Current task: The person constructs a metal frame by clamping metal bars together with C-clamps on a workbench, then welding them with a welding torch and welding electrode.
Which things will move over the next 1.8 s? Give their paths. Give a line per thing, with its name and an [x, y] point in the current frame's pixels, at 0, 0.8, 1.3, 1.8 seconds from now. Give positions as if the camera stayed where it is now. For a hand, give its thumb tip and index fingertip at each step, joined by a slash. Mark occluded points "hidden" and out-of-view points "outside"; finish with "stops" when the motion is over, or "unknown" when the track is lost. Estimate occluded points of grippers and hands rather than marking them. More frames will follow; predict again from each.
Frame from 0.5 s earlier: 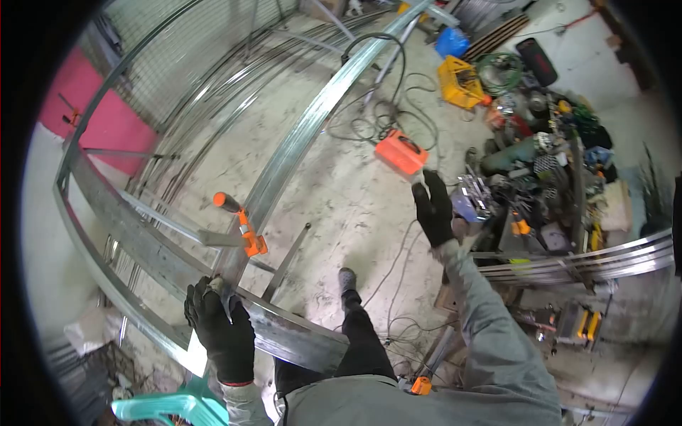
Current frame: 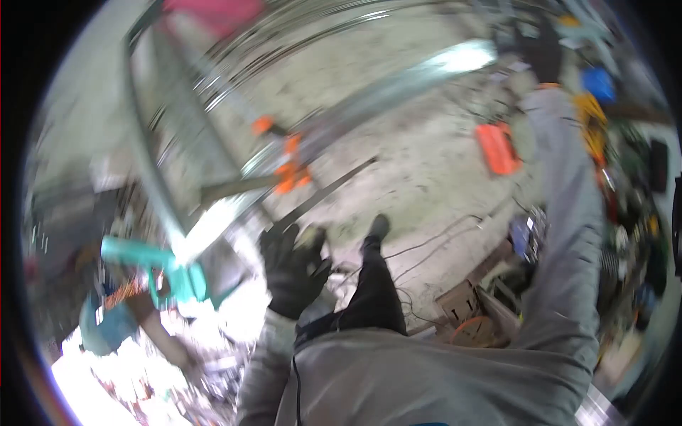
welding electrode holder with black cable: [518, 38] [634, 222] [626, 395] outside
left hand: [330, 261]/[314, 236] [313, 264]/[304, 247] [315, 250]/[304, 233] [262, 376]/[277, 366]
right hand: [509, 22]/[527, 10] [519, 47]/[527, 41] unknown

